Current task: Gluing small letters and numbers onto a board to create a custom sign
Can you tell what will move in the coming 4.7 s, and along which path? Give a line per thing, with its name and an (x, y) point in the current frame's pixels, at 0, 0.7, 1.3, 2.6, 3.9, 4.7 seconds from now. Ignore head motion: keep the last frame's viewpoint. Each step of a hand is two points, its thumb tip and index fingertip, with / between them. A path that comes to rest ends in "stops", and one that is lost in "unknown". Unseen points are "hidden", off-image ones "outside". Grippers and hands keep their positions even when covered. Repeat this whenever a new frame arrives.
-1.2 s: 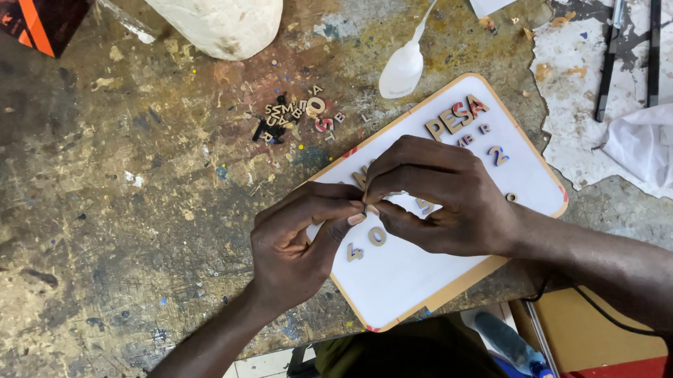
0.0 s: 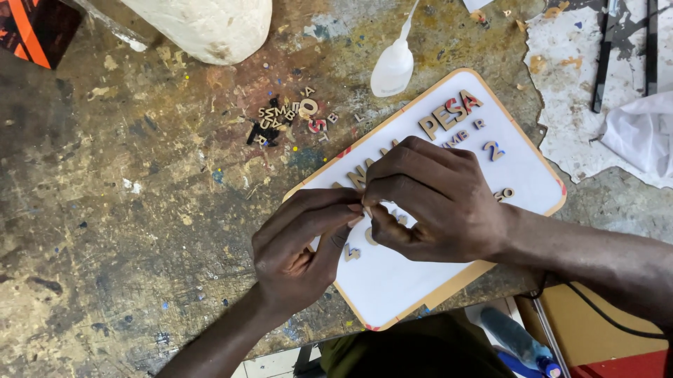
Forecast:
small blue cut-out letter: (364, 207) (356, 201) (356, 200) (356, 193) (356, 164) (321, 123)
left hand: (351, 215)/(359, 210) (349, 216)/(347, 205) (345, 213)/(351, 206) (347, 200)/(347, 189) (342, 166)/(347, 151) (314, 127)/(316, 113)
right hand: (369, 205)/(368, 198) (366, 198)/(366, 196) (376, 208)/(371, 207) (363, 190)/(354, 183) (364, 176)/(356, 172) (327, 126)/(329, 126)

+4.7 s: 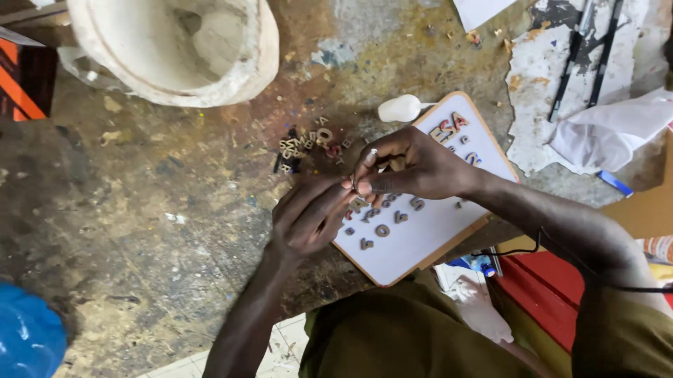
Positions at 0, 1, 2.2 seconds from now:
small blue cut-out letter: (353, 186) (328, 172) (334, 183)
left hand: (349, 191)/(351, 184) (316, 177)/(323, 169) (327, 190)/(332, 183)
right hand: (358, 187)/(357, 182) (336, 178)/(331, 172) (338, 183)/(336, 177)

